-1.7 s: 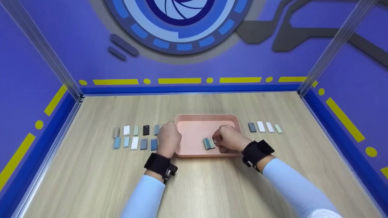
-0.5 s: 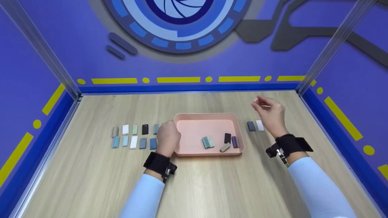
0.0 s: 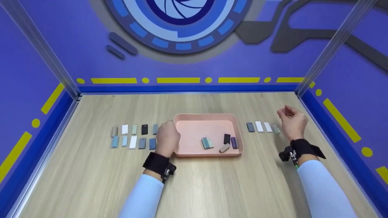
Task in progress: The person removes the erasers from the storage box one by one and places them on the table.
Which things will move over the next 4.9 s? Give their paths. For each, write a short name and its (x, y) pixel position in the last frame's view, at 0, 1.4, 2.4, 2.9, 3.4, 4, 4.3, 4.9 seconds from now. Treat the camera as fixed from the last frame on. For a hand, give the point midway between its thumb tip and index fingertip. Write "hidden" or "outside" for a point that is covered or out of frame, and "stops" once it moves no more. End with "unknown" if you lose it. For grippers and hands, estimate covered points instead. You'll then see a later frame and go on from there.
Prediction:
pink eraser: (282, 111) (283, 127) (286, 127) stops
black eraser: (227, 139) (227, 139) (227, 139) (227, 139) (223, 136) (223, 130) (237, 121) (287, 130)
right hand: (282, 110) (288, 124) (241, 118) (226, 139) (226, 142) (222, 132) (236, 122) (286, 131)

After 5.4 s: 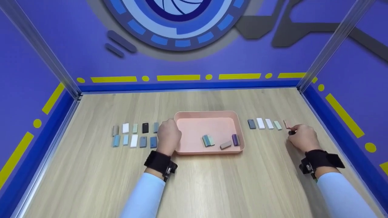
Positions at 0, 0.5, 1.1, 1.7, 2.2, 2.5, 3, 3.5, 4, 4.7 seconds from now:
tan eraser: (226, 145) (226, 145) (226, 145) (226, 145) (224, 145) (229, 137) (256, 122) (280, 126) (279, 133) (281, 133)
right hand: (292, 135) (291, 135) (243, 129) (224, 145) (224, 148) (228, 141) (255, 126) (281, 130) (280, 137) (281, 137)

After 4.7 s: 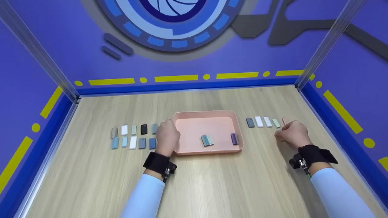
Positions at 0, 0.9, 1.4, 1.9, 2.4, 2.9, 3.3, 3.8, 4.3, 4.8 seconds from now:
purple eraser: (234, 139) hidden hidden hidden hidden (229, 134) (247, 118) (271, 125) (269, 129) (269, 130)
right hand: (280, 135) (226, 138) (229, 137) (231, 135) (229, 141) (228, 137) (245, 120) (270, 126) (269, 133) (269, 131)

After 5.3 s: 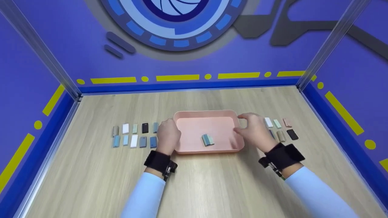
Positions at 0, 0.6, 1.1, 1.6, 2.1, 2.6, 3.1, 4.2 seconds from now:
light green eraser: (211, 139) (211, 139) (211, 138) (216, 139) (232, 125) (259, 119) (262, 130) hidden
right hand: (238, 125) (213, 143) (211, 144) (217, 144) (232, 126) (259, 120) (264, 133) (241, 124)

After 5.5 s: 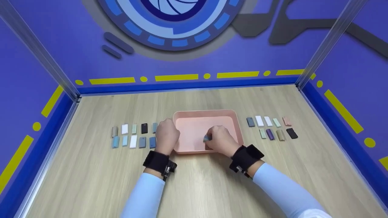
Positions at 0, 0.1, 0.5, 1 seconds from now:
teal blue eraser: (207, 139) (209, 136) (229, 119) (251, 125)
right hand: (210, 142) (211, 139) (229, 121) (250, 128)

